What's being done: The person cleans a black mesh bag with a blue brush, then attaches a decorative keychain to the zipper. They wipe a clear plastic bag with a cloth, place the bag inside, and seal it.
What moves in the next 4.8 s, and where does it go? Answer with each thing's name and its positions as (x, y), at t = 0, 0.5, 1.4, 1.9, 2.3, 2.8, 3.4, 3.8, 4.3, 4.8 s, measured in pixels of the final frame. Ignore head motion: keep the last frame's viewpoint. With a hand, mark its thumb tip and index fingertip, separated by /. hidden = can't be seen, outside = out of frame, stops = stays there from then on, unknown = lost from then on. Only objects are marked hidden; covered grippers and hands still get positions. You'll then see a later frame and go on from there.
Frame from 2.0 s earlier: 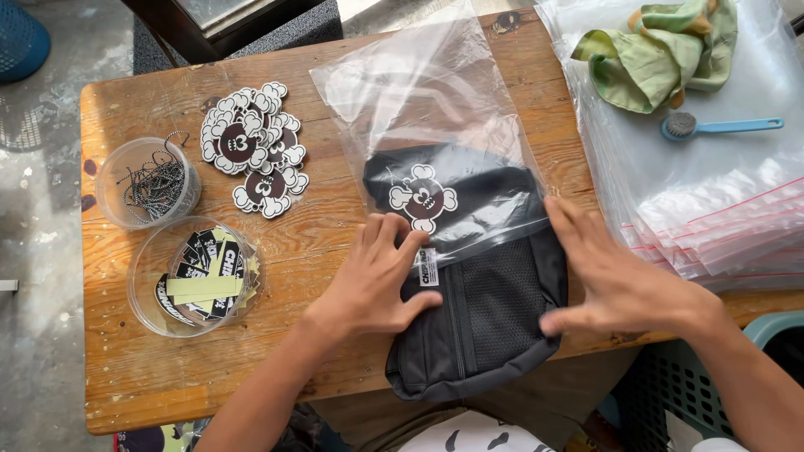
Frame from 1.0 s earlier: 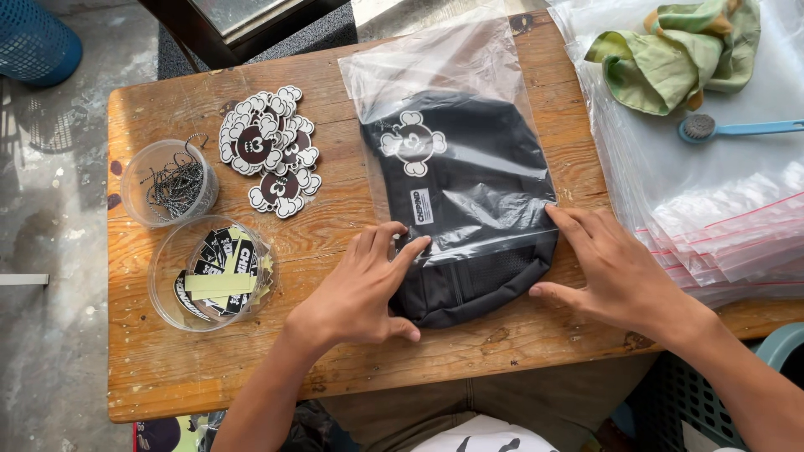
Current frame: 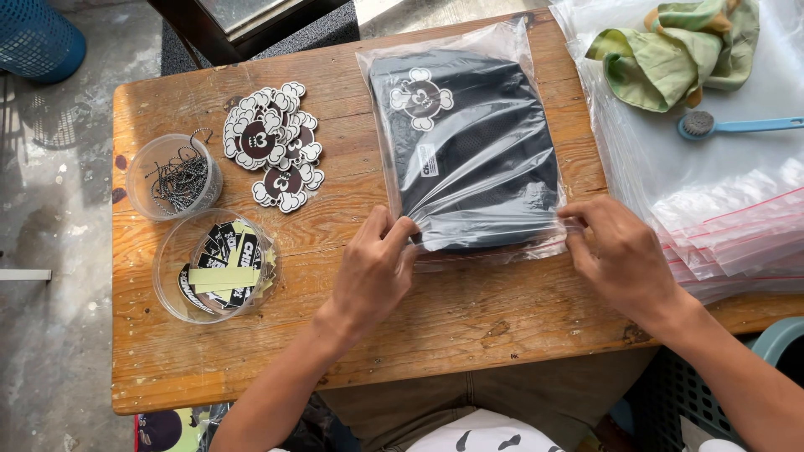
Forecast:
black mesh bag with cartoon tag: (466, 151) (468, 156) (458, 164) (458, 164) (458, 164) (458, 164) (458, 164) (469, 168) (471, 163) (467, 162)
clear plastic zip bag: (464, 144) (465, 151) (458, 173) (458, 173) (458, 173) (458, 173) (458, 173) (470, 174) (471, 168) (466, 166)
rectangular logo sticker with yellow backing: hidden hidden hidden hidden (242, 260) (227, 267) (363, 218) (548, 283) (485, 260) (480, 185)
left hand: (416, 249)/(413, 234) (431, 272)/(421, 255) (388, 326)/(372, 301) (168, 321)/(171, 318) (161, 322)/(161, 321) (144, 325)/(147, 322) (331, 337)/(331, 335) (459, 282)/(480, 274) (470, 259)/(463, 267) (479, 281)/(477, 279)
right hand: (573, 229)/(563, 214) (535, 247)/(557, 231) (538, 286)/(551, 258) (262, 293)/(254, 280) (260, 263)/(257, 250) (227, 269)/(235, 264) (373, 221)/(353, 218) (592, 299)/(597, 288) (494, 346)/(493, 272) (464, 277)/(483, 214)

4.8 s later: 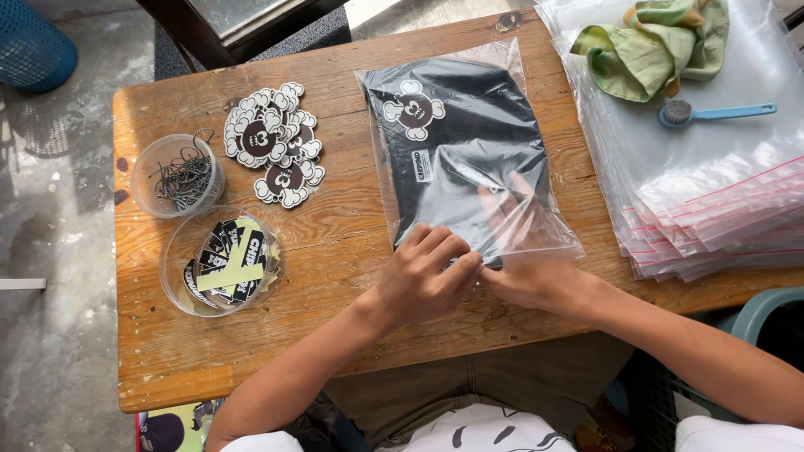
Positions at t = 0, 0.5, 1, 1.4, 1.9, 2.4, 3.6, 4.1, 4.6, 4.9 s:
rectangular logo sticker with yellow backing: (475, 176) (473, 179) (482, 190) stops
left hand: (479, 264)/(477, 262) (479, 267)/(478, 261) (475, 288)/(481, 251) (452, 277)/(477, 250) (458, 277)/(481, 245) (468, 280)/(480, 253) stops
right hand: (464, 262)/(480, 203) (456, 276)/(482, 221) (545, 286)/(562, 279) (577, 254)/(583, 255) (583, 249)/(577, 250) (573, 256)/(577, 258) (562, 259)/(564, 263) (556, 259)/(559, 263) (548, 258)/(547, 263) (540, 263)/(538, 264)

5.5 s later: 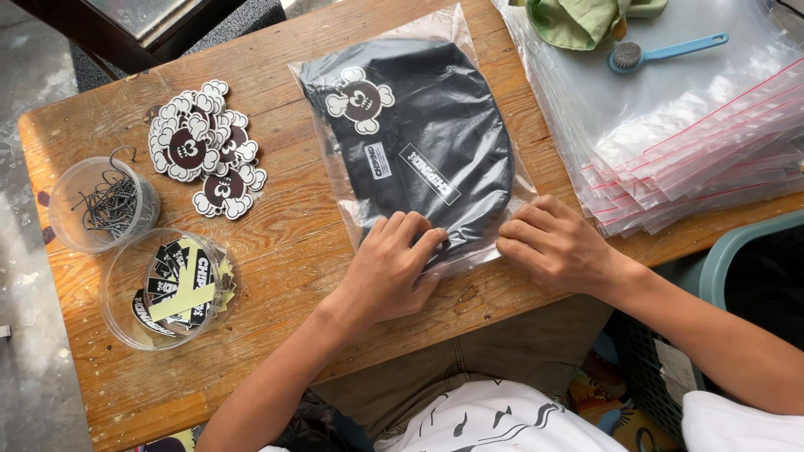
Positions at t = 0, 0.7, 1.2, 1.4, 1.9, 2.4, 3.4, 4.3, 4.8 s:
right hand: (499, 241)/(495, 244) (490, 242)/(485, 244) (485, 246)/(482, 248) (482, 248)/(479, 252) (475, 251)/(479, 254) (472, 253)/(474, 254) (472, 247)/(474, 249) (458, 259)/(467, 252) (458, 259)/(466, 253)

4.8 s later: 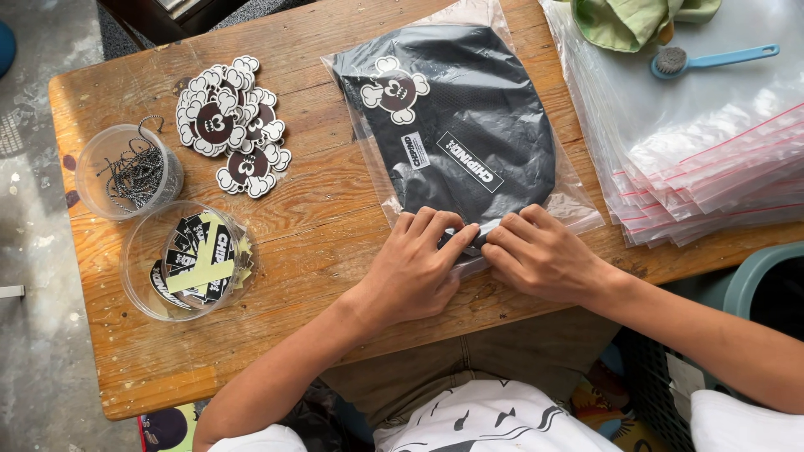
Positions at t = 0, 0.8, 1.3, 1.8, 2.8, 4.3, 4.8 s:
black mesh bag with cartoon tag: (456, 133) (454, 132) (453, 131) (454, 132) (453, 133) (437, 152) (452, 155)
clear plastic zip bag: (460, 134) (458, 133) (457, 134) (458, 135) (457, 138) (441, 155) (447, 163)
rectangular logo sticker with yellow backing: (470, 162) (470, 162) (470, 162) (470, 162) (470, 162) (470, 162) (429, 190)
left hand: (453, 271)/(475, 230) (440, 276)/(472, 231) (433, 283)/(473, 231) (427, 289)/(473, 227) (427, 261)/(463, 226) (438, 244)/(442, 216) (421, 267)/(429, 249)
right hand: (480, 254)/(487, 249) (475, 257)/(478, 257) (463, 265)/(470, 255) (458, 268)/(465, 257) (447, 275)/(450, 265) (463, 137)/(485, 121) (494, 55)/(517, 58)

